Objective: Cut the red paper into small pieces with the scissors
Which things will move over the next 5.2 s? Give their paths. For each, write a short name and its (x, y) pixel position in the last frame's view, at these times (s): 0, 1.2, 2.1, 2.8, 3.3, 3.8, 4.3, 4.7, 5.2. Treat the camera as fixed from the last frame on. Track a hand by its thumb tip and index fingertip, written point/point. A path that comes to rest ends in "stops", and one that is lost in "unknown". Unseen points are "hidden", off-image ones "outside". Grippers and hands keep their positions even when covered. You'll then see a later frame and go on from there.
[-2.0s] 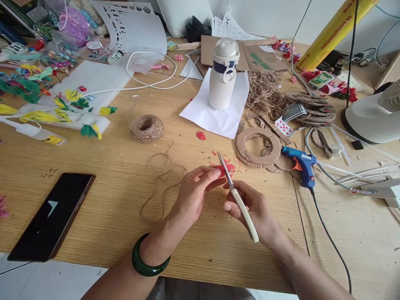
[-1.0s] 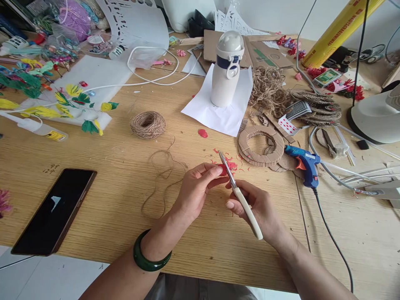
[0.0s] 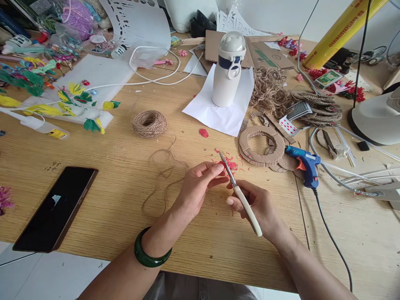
white-handled scissors: (239, 193) (239, 193) (240, 193) (240, 194) (248, 182) (254, 180) (258, 175) (255, 179) (252, 181)
small red paper piece: (224, 167) (223, 167) (222, 168) (221, 167) (223, 170) (234, 181) (236, 181) (236, 181) (232, 186)
left hand: (222, 165)/(224, 170) (224, 166)/(224, 168) (223, 165)/(223, 167) (219, 164)/(220, 166) (224, 167)/(223, 170) (237, 183)/(234, 185) (236, 176)/(238, 181) (237, 183)/(235, 185) (234, 187)/(231, 190)
right hand: (221, 200)/(227, 192) (221, 200)/(227, 191) (222, 201)/(231, 195) (222, 201)/(230, 197) (231, 186)/(236, 183) (237, 185)/(240, 175) (243, 177)/(244, 172) (239, 182)/(240, 176) (238, 183)/(238, 178)

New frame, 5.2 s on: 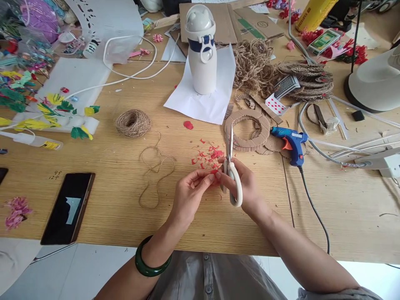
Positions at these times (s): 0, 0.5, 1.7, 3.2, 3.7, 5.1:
white-handled scissors: (231, 167) (216, 186) stops
small red paper piece: (214, 173) (196, 166) (196, 167) (193, 166) (191, 164) (195, 168)
left hand: (215, 175)/(214, 177) (197, 167)/(196, 169) (197, 168)/(197, 169) (195, 165)/(195, 164) (191, 163)/(193, 166) (196, 167)/(197, 168)
right hand: (215, 171)/(220, 165) (198, 200)/(206, 186) (198, 198)/(205, 189) stops

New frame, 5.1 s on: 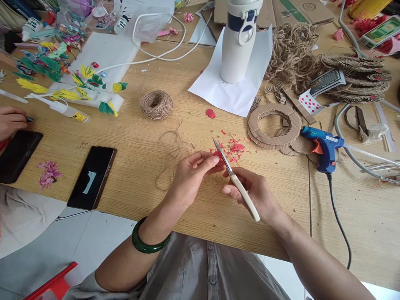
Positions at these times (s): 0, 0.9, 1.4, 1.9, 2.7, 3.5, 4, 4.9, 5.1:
white-handled scissors: (235, 179) (234, 181) (232, 182) (234, 179) (249, 169) (250, 167) (243, 176) (237, 182) (237, 181)
small red paper piece: (218, 157) (213, 155) (211, 155) (209, 155) (228, 176) (231, 178) (218, 166) (221, 158) (222, 159)
left hand: (220, 157)/(219, 158) (213, 154)/(214, 157) (212, 152)/(212, 158) (210, 153)/(209, 158) (226, 168)/(232, 170) (231, 175)/(231, 179) (218, 164)/(218, 167) (220, 158)/(221, 160) (220, 158)/(220, 161)
right hand: (218, 190)/(225, 183) (216, 192)/(224, 185) (216, 192)/(223, 185) (218, 187)/(226, 183) (230, 176)/(236, 165) (230, 177)/(236, 163) (225, 184)/(228, 172) (220, 192)/(224, 183) (220, 192)/(225, 184)

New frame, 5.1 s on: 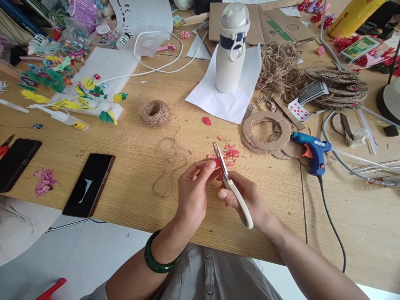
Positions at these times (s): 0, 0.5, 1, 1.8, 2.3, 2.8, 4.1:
white-handled scissors: (231, 184) (231, 184) (231, 184) (228, 187) (227, 187) (227, 187) (243, 172)
small red paper piece: (216, 163) (216, 162) (215, 163) (210, 165) (207, 165) (207, 165) (225, 178)
left hand: (215, 162)/(215, 165) (215, 161)/(215, 164) (214, 161)/(215, 165) (209, 162)/(210, 163) (207, 162)/(208, 164) (210, 165)/(210, 167) (223, 175)/(226, 177)
right hand: (214, 195)/(220, 188) (216, 191)/(219, 185) (214, 193)/(219, 185) (212, 197)/(218, 188) (210, 197)/(217, 190) (211, 197)/(217, 188) (225, 179)/(230, 168)

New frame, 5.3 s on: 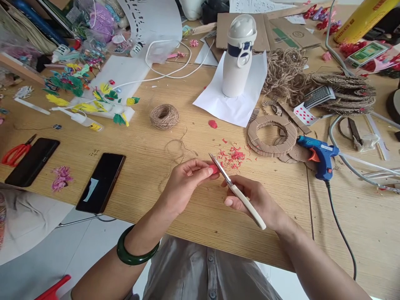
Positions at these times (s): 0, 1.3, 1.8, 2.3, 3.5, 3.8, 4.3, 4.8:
white-handled scissors: (236, 191) (234, 191) (249, 176) (249, 175) (237, 187) stops
small red paper piece: (214, 169) (212, 172) (221, 183) (229, 180) (221, 165) stops
left hand: (216, 169)/(213, 172) (215, 171)/(213, 172) (224, 183)/(222, 185) (223, 172)/(229, 178) (221, 165)/(219, 169) stops
right hand: (220, 204)/(225, 193) (219, 203)/(224, 195) (228, 182)/(232, 171) (230, 181)/(236, 171) (220, 197)/(225, 188) stops

